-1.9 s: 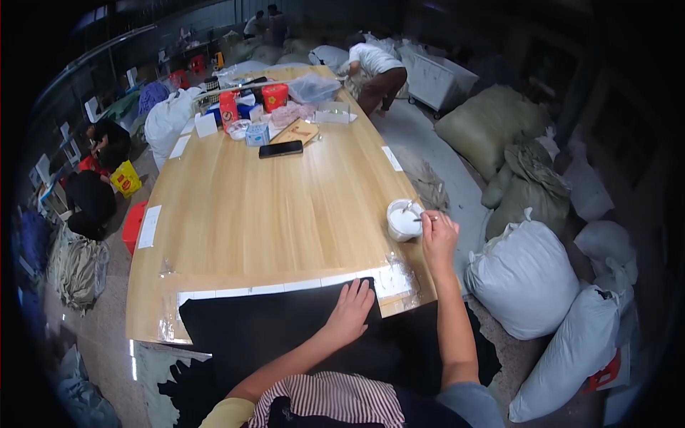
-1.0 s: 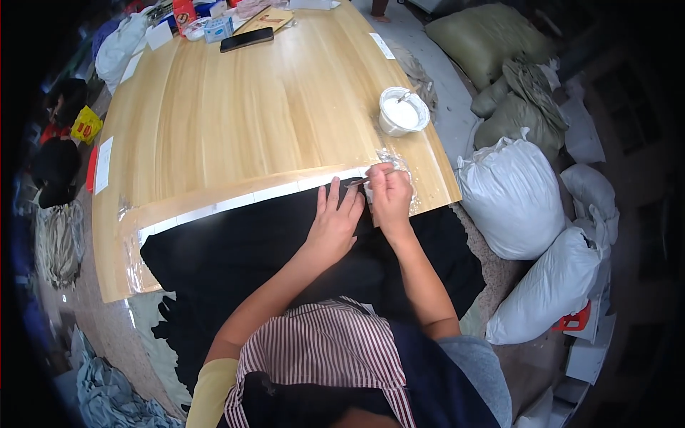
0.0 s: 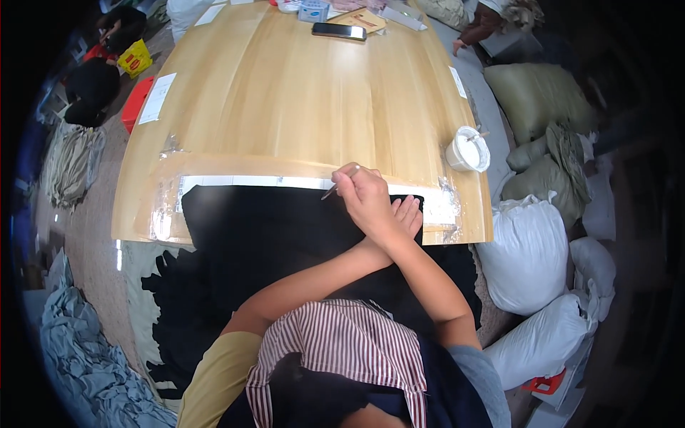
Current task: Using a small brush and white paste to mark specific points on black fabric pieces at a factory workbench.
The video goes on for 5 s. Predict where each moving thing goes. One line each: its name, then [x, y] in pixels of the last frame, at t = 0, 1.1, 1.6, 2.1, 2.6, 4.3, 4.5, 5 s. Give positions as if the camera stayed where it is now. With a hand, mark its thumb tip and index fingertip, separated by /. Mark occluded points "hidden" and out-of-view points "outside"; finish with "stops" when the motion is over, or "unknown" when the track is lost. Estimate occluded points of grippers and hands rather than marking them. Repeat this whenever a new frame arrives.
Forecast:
small marking brush: [338, 185] [312, 154] [476, 142] [465, 153] stops
black long-sleeved garment: [278, 238] [278, 238] [301, 229] [303, 249] [420, 140] [303, 80] [299, 76] [299, 110]
left hand: [413, 234]/[416, 211] [406, 248]/[413, 220] [204, 244]/[203, 256] [250, 295]/[238, 251] [583, 95]/[512, 7] [190, 73]/[190, 77] [184, 61]/[186, 63] [203, 120]/[209, 110]
right hand: [335, 175]/[336, 179] [334, 144]/[322, 153] [475, 140]/[492, 133] [264, 280]/[250, 260] unknown

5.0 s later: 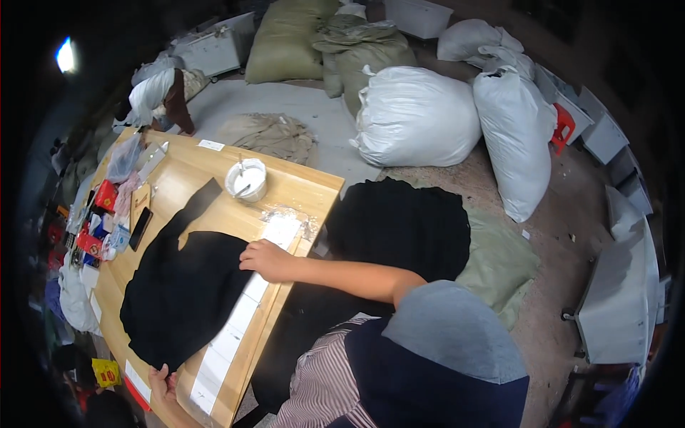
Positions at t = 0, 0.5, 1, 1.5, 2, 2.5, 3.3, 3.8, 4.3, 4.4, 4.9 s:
small marking brush: [243, 190] [243, 190] [243, 190] [243, 190] [243, 190] [243, 190] [243, 190] [243, 190] [240, 169] [241, 167] [269, 184]
black long-sleeved garment: [184, 294] [185, 299] [185, 310] [189, 307] [192, 306] [187, 304] [197, 305] [198, 306] [197, 299] stops
left hand: [162, 364]/[158, 356] [174, 376]/[165, 366] [187, 392]/[179, 387] [202, 396]/[191, 392] [251, 306]/[249, 298] [260, 283]/[256, 279] [269, 267]/[268, 262] [270, 265]/[268, 262] [303, 275]/[269, 259] stops
right hand: [255, 268]/[245, 268] [256, 274]/[245, 274] [262, 264]/[249, 268] [263, 262]/[249, 267] [263, 250]/[256, 247] [263, 271]/[256, 270] [274, 227]/[271, 227] [251, 228]/[250, 223] [240, 167]/[245, 166] [244, 170]/[249, 168] [264, 188]/[264, 188]

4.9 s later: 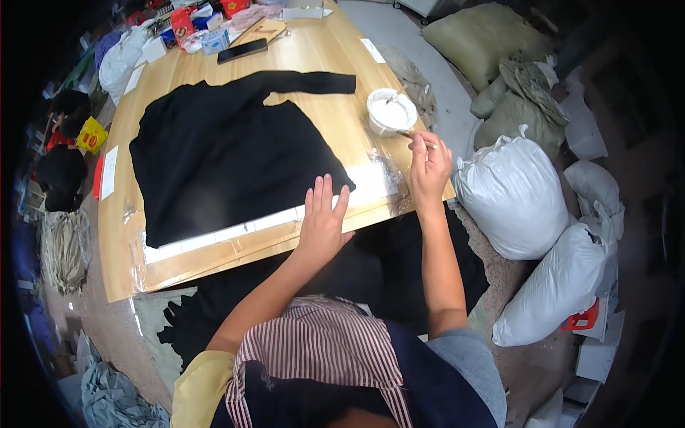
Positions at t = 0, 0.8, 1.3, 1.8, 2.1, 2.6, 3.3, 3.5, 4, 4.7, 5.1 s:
small marking brush: [416, 140] [305, 190] [251, 200] [207, 208] [177, 218] [335, 110] [380, 118] stops
black long-sleeved garment: [238, 155] [238, 155] [238, 155] [238, 155] [238, 155] [238, 155] [138, 183] [83, 254] hidden hidden hidden
black long-sleeved garment: hidden hidden hidden hidden hidden hidden hidden hidden hidden [235, 301] [220, 300]
left hand: [349, 233]/[346, 189] [352, 215]/[346, 189] [349, 211]/[346, 185] [353, 212]/[347, 186] [358, 215]/[350, 186] [214, 180]/[208, 163] [80, 309]/[80, 299] [179, 372]/[174, 365] [211, 337]/[203, 327] [238, 344]/[219, 321] [114, 287]/[127, 276]
right hand: [411, 139]/[409, 139] [306, 185]/[306, 187] [246, 192]/[251, 193] [202, 200]/[208, 203] [174, 209]/[178, 211] [347, 106]/[345, 106] [126, 110]/[129, 132] [102, 384]/[106, 363] [350, 272]/[340, 256] [283, 295]/[268, 285] [287, 239]/[279, 231]

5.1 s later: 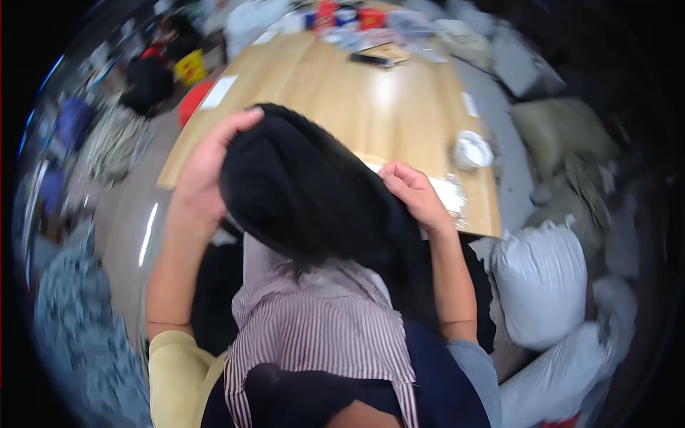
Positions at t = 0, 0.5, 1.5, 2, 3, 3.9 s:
black long-sleeved garment: [316, 193] [336, 210] [308, 203] [306, 217] [314, 234] [312, 217]
left hand: [252, 116]/[270, 118] [196, 144]/[241, 88] [235, 156]/[250, 162] [235, 178]/[236, 172] [234, 164]/[226, 163] [396, 232]/[417, 202]
right hand: [384, 183]/[377, 178] [461, 250]/[456, 212] [411, 225]/[413, 209] [425, 174]/[431, 170] [398, 186]/[407, 187] [426, 186]/[431, 192]

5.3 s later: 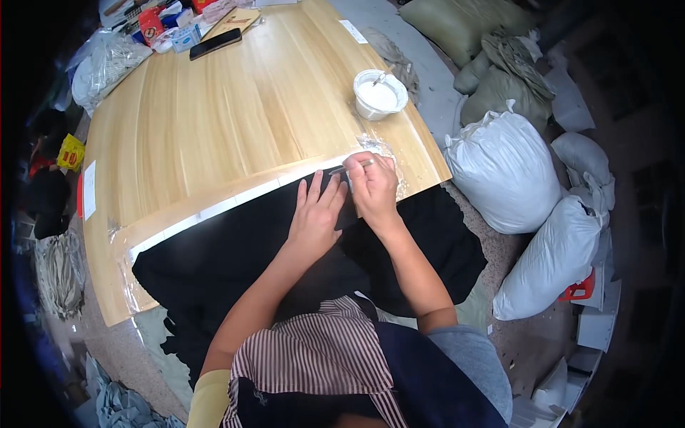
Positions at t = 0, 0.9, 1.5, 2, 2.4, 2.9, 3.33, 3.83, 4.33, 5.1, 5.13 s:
small marking brush: [347, 168] [264, 190] [196, 219] [161, 239] [390, 86] [374, 86] [362, 87] stops
black long-sleeved garment: [246, 257] [246, 257] [246, 257] [246, 257] [246, 257] [209, 277] [205, 153] [185, 115] [194, 111] [176, 171] [175, 171]
left hand: [337, 229]/[346, 183] [349, 208]/[348, 181] [357, 208]/[351, 181] [357, 208]/[350, 178] [199, 320]/[182, 312] [148, 318]/[134, 239] [85, 52]/[94, 41] [95, 171]/[98, 174] [154, 139]/[153, 154] [136, 249]/[132, 257] [136, 251]/[133, 258]
right hand: [353, 162]/[350, 165] [259, 179]/[262, 185] [181, 213]/[190, 214] [145, 230]/[156, 228] [401, 70]/[397, 77] [346, 134]/[348, 109] [249, 264]/[237, 216] [240, 105]/[242, 75] [245, 146]/[256, 126] [311, 187]/[300, 186] [314, 187]/[302, 187]

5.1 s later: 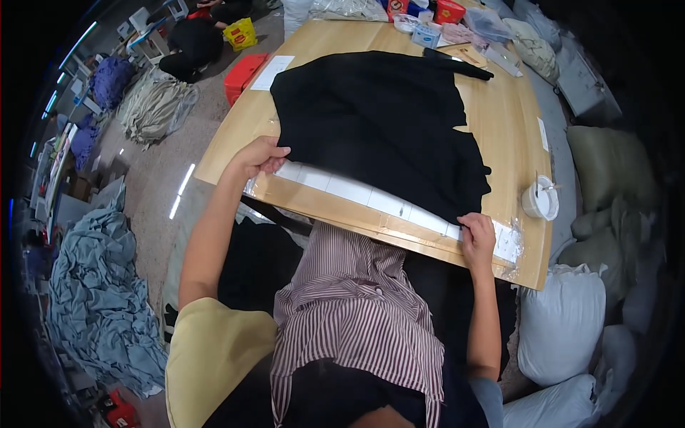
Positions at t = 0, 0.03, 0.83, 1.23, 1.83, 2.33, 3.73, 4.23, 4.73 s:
small marking brush: [537, 187] [537, 187] [537, 187] [537, 187] [537, 187] [550, 188] [472, 214] [435, 194] [405, 158]
black long-sleeved garment: [375, 128] [375, 128] [389, 137] [386, 136] [385, 129] stops
left hand: [291, 150]/[282, 151] [290, 151]/[281, 153] [455, 235]/[461, 229] [468, 232]/[472, 230] [476, 242]/[483, 235] [465, 274]/[483, 232] [479, 256]/[485, 229] [473, 268]/[487, 231] [483, 256]/[489, 233]
right hand: [467, 226]/[463, 220] [467, 228]/[462, 221] [494, 235]/[496, 228] [501, 242]/[504, 235] [526, 187]/[535, 184] [543, 187]/[542, 190] [471, 209]/[468, 212] [432, 185]/[431, 190] [402, 150]/[398, 155]

